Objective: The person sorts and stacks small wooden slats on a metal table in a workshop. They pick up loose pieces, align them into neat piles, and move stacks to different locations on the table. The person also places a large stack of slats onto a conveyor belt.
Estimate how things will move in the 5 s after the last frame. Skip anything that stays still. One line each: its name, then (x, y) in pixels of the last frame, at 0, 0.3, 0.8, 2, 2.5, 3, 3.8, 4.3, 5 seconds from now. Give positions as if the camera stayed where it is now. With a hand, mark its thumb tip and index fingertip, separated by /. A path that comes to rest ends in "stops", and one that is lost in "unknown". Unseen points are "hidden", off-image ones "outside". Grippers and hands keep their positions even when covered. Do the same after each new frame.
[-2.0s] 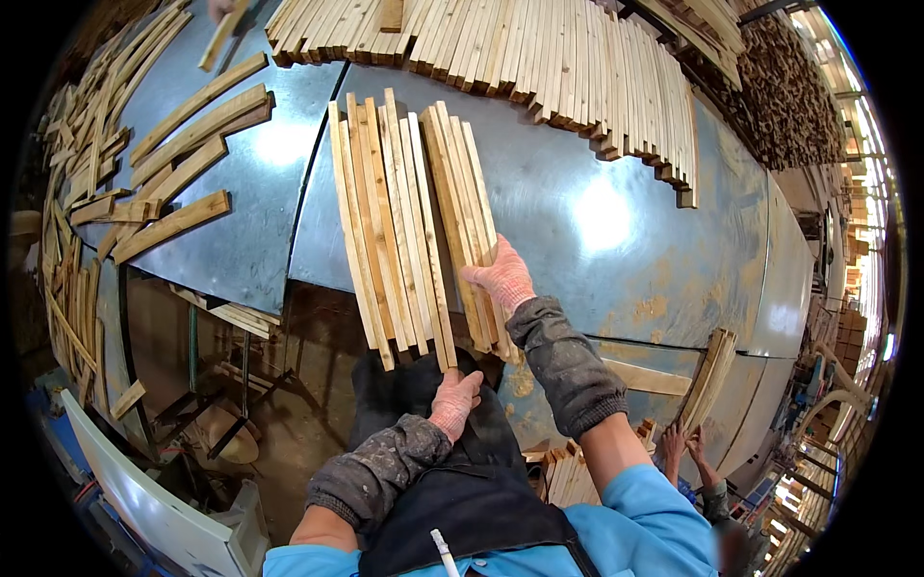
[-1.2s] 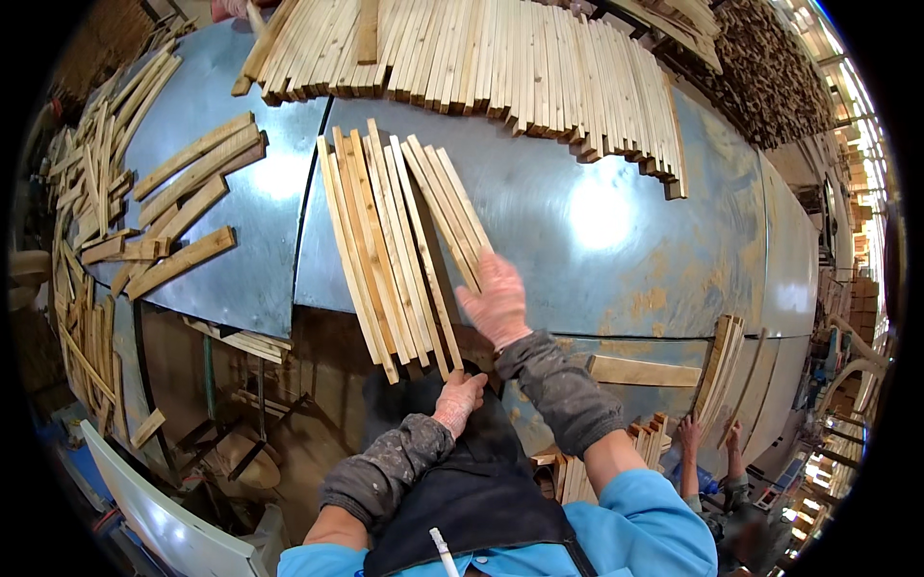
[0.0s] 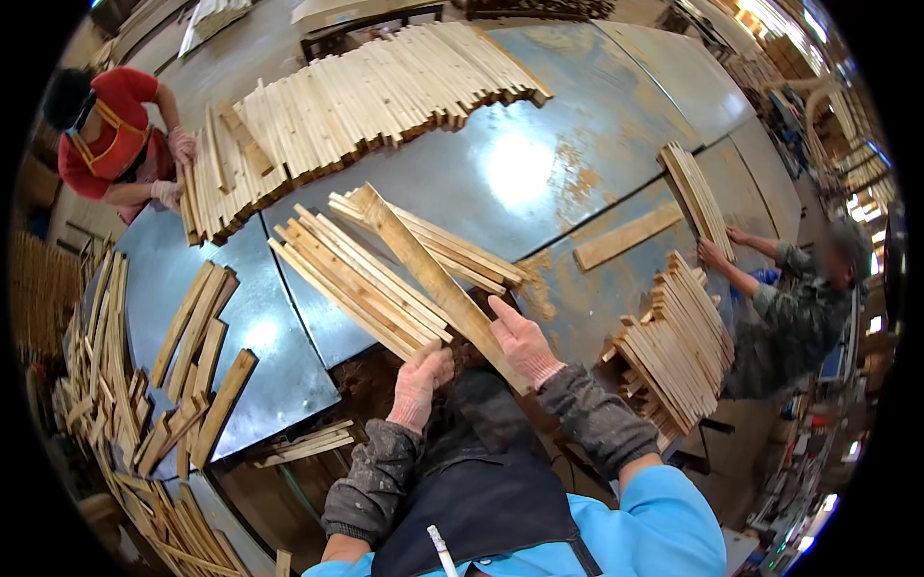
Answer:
single brownish wooden slat: (440, 286) (495, 312) (596, 366) (649, 386) (649, 386) (649, 386) hidden hidden hidden
small bundle of wooden slats: (378, 274) (378, 274) (378, 274) (378, 274) (378, 274) (382, 274) (376, 279) (339, 372) (327, 494)
left hand: (439, 353)/(442, 343) (492, 328)/(497, 318) (599, 398)/(597, 394) (632, 389)/(625, 392) (526, 371)/(523, 369) (345, 353)/(324, 353) (386, 301)/(357, 302) (366, 415)/(327, 420) (341, 510)/(340, 515)
right hand: (493, 323)/(494, 296) (546, 367)/(547, 339) (603, 393)/(605, 375) (594, 448)/(593, 442) (562, 399)/(557, 388) (482, 293)/(490, 272) (394, 255)/(405, 258) (366, 361)/(365, 336) (321, 487)/(310, 456)

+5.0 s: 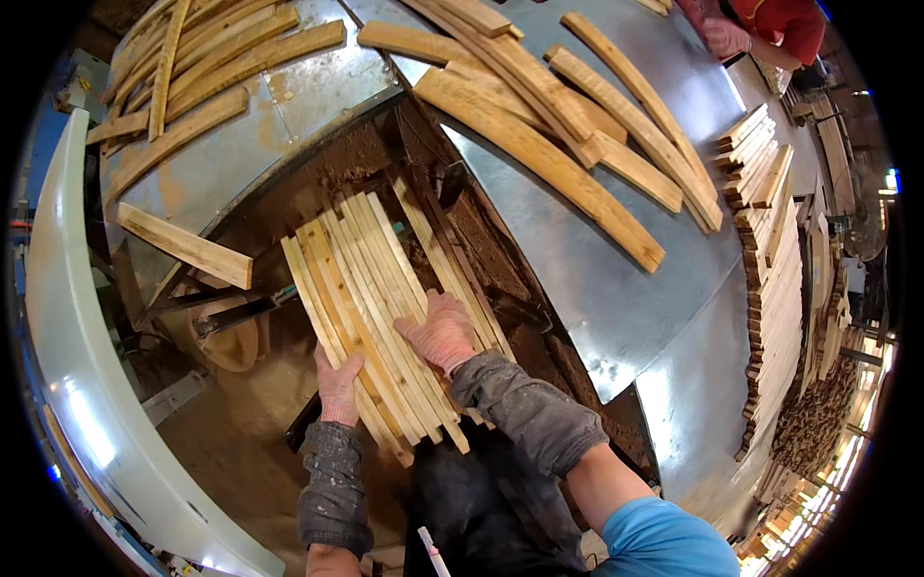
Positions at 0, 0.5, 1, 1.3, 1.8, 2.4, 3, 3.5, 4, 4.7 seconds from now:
small bundle of wooden slats: (378, 320) (401, 285) (436, 340) stops
wide batch of pale wooden slats: (777, 303) (777, 303) (777, 303) (777, 303) (777, 303) (777, 303) (770, 302) (769, 318) (765, 317) (720, 389)
left hand: (361, 353)/(335, 332) (373, 315)/(367, 306) (367, 318)/(352, 303) (606, 349)/(594, 325) (736, 306)/(729, 267) (737, 317)/(743, 266) (736, 318)/(752, 275) (740, 306)/(737, 269) (740, 297)/(737, 260) (679, 336)/(669, 325)
right hand: (400, 321)/(438, 289) (418, 382)/(428, 365) (540, 440)/(539, 416) (663, 416)/(665, 401) (740, 374)/(749, 388) (742, 368)/(751, 384) (739, 368)/(748, 382) (740, 384)/(746, 395) (745, 382)/(745, 390) (690, 454)/(698, 452)

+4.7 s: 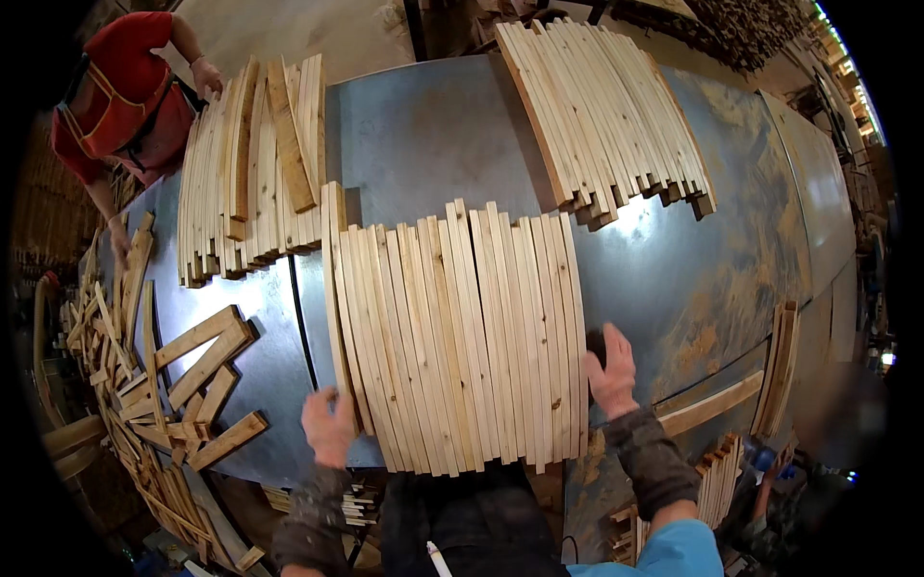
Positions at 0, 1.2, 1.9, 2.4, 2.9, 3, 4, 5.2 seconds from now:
wide batch of pale wooden slats: (459, 339) (409, 427) outside outside outside outside outside outside
left hand: (343, 396)/(336, 395) (382, 439)/(370, 405) outside outside outside outside outside outside
right hand: (586, 358)/(609, 329) (568, 381)/(554, 355) (310, 574)/(295, 552) outside outside outside outside outside

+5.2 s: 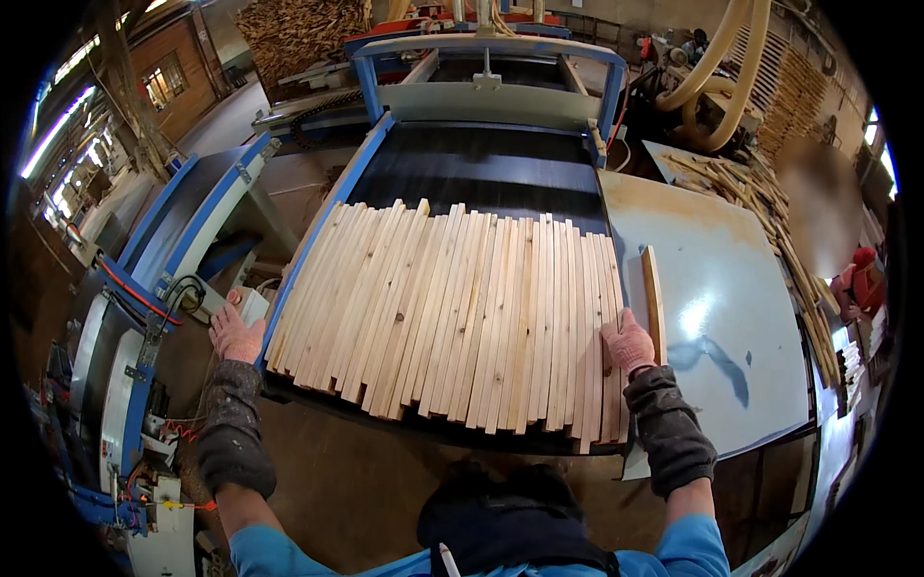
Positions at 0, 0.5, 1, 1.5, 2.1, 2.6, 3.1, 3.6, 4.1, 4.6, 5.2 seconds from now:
wide batch of pale wooden slats: (498, 317) (505, 299) (533, 182) hidden hidden hidden hidden hidden hidden hidden hidden
white cigarette: (449, 560) (449, 560) (449, 560) (449, 560) outside (726, 549) (764, 514) (758, 496) (820, 485) hidden hidden
left hand: (261, 321)/(224, 300) (265, 363)/(239, 335) (473, 491)/(492, 487) (595, 575)/(612, 566) unknown
right hand: (608, 325)/(628, 312) (593, 347)/(622, 328) (566, 424)/(569, 408) (578, 541)/(578, 535) outside outside (697, 571)/(696, 573) (748, 545)/(739, 546) (782, 518)/(779, 520) (810, 509)/(801, 514) unknown

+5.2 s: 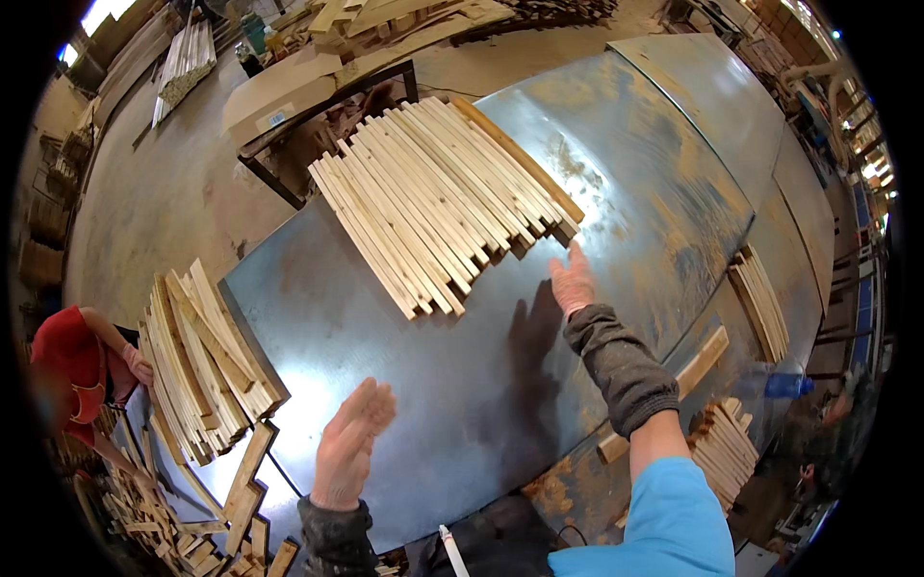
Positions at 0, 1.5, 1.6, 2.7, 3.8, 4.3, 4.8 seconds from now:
wide batch of pale wooden slats: (445, 199) (446, 305) (447, 318) (447, 376) outside outside outside
left hand: (367, 427)/(372, 391) (372, 382)/(347, 359) (372, 392)/(348, 369) (381, 409)/(372, 384) outside outside outside
right hand: (554, 260)/(575, 243) (540, 342)/(548, 343) (542, 356)/(550, 354) (539, 376)/(542, 356) outside outside outside

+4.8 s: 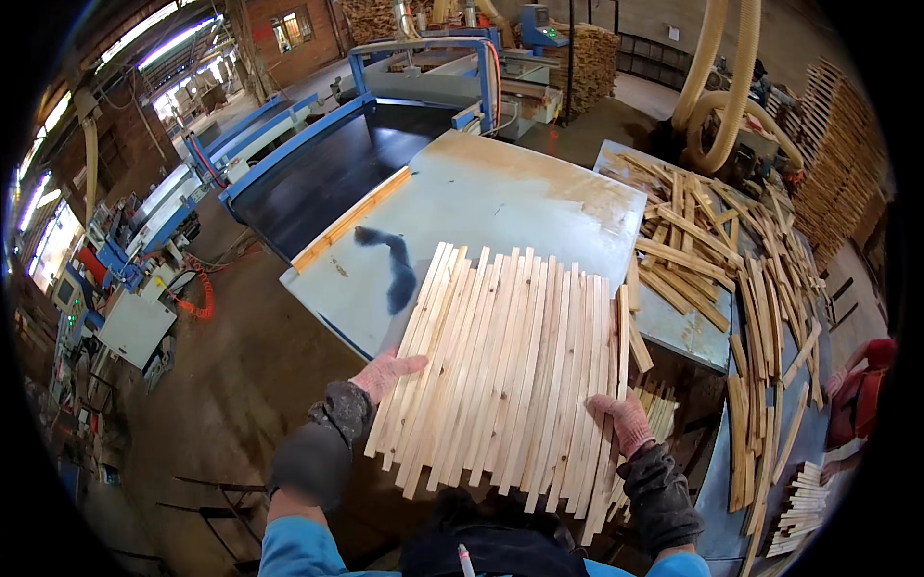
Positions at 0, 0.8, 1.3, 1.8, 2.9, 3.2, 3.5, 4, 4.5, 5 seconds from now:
wide batch of pale wooden slats: (505, 375) (406, 232) (356, 177) (313, 157) (286, 137) (283, 132) (271, 124) (271, 124) hidden hidden
single wooden slat with orange side: (351, 219) (359, 178) (328, 150) (294, 137) (275, 129) (274, 124) hidden hidden hidden hidden
left hand: (421, 361)/(422, 347) (364, 219)/(358, 206) (322, 182)/(328, 179) (286, 171)/(282, 161) (277, 154)/(276, 144) (276, 150)/(281, 138) (254, 159)/(268, 163) (228, 269)/(242, 291) (249, 388)/(261, 409) (386, 519)/(400, 530)
right hand: (596, 398)/(602, 388) (506, 291)/(521, 293) (411, 212)/(430, 218) (341, 176)/(361, 180) (299, 179)/(318, 183) (304, 167)/(324, 172) (274, 177)/(276, 179) (257, 341)/(277, 348) (265, 436)/(282, 442) (335, 539)/(335, 535)

